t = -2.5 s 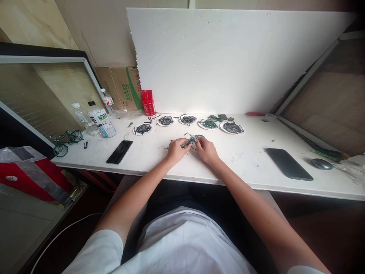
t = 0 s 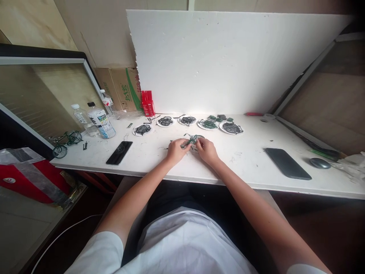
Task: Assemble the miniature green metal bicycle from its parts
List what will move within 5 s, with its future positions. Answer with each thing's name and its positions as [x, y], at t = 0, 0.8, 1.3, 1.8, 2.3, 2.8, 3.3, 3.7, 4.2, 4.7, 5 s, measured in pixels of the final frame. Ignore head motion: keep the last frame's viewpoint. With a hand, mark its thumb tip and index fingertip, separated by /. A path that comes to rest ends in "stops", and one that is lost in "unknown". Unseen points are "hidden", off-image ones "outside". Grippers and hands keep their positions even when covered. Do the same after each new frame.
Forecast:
left hand: [190, 145]/[191, 144] [189, 143]/[190, 141] [189, 143]/[190, 141] [188, 143]/[190, 139] [189, 144]/[189, 140] [189, 143]/[188, 139] [192, 144]/[191, 141] [190, 143]/[190, 140] [189, 144]/[194, 139] [188, 144]/[196, 140] [188, 145]/[198, 140]
right hand: [196, 141]/[198, 147] [196, 141]/[196, 145] [195, 141]/[195, 144] [195, 142]/[195, 142] [194, 142]/[194, 142] [193, 141]/[193, 141] [195, 138]/[195, 147] [195, 140]/[195, 142] [201, 135]/[198, 144] [196, 137]/[197, 143] [197, 137]/[197, 141]

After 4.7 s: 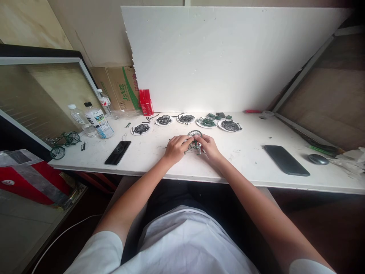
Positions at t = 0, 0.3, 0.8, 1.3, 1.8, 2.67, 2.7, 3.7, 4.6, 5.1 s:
left hand: [186, 143]/[194, 139] [187, 144]/[196, 138] [191, 143]/[189, 127] [192, 138]/[192, 132] [192, 137]/[191, 136] stops
right hand: [194, 135]/[196, 142] [195, 135]/[196, 140] [198, 133]/[196, 136] [195, 138]/[198, 127] [194, 139]/[192, 137] [192, 141]/[191, 141] stops

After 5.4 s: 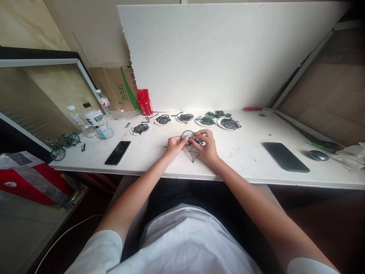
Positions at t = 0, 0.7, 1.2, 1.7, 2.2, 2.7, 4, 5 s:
right hand: [191, 140]/[191, 140] [205, 129]/[199, 133] [192, 137]/[191, 136] [191, 139]/[191, 143] [190, 140]/[192, 144] [190, 139]/[190, 140] [191, 136]/[192, 141] [190, 140]/[192, 141]

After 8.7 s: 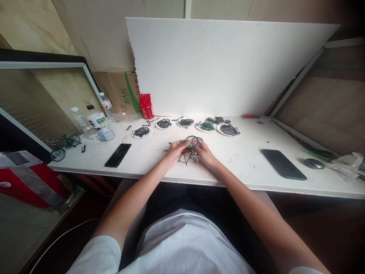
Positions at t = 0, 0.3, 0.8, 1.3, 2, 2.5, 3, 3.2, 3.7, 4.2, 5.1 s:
left hand: [191, 141]/[192, 143] [191, 142]/[192, 144] [194, 145]/[195, 144] [193, 145]/[194, 143] [193, 145]/[193, 143] [194, 147]/[194, 144] [194, 146]/[194, 142] [194, 147]/[194, 143] [196, 148]/[194, 145] [195, 148]/[194, 144] [198, 154]/[196, 150]
right hand: [191, 142]/[191, 145] [190, 143]/[192, 147] [192, 141]/[195, 149] [191, 142]/[191, 146] [192, 142]/[193, 146] [191, 142]/[193, 148] [192, 143]/[192, 146] [192, 142]/[193, 147] [194, 142]/[197, 150] [193, 143]/[195, 149] [190, 146]/[194, 153]

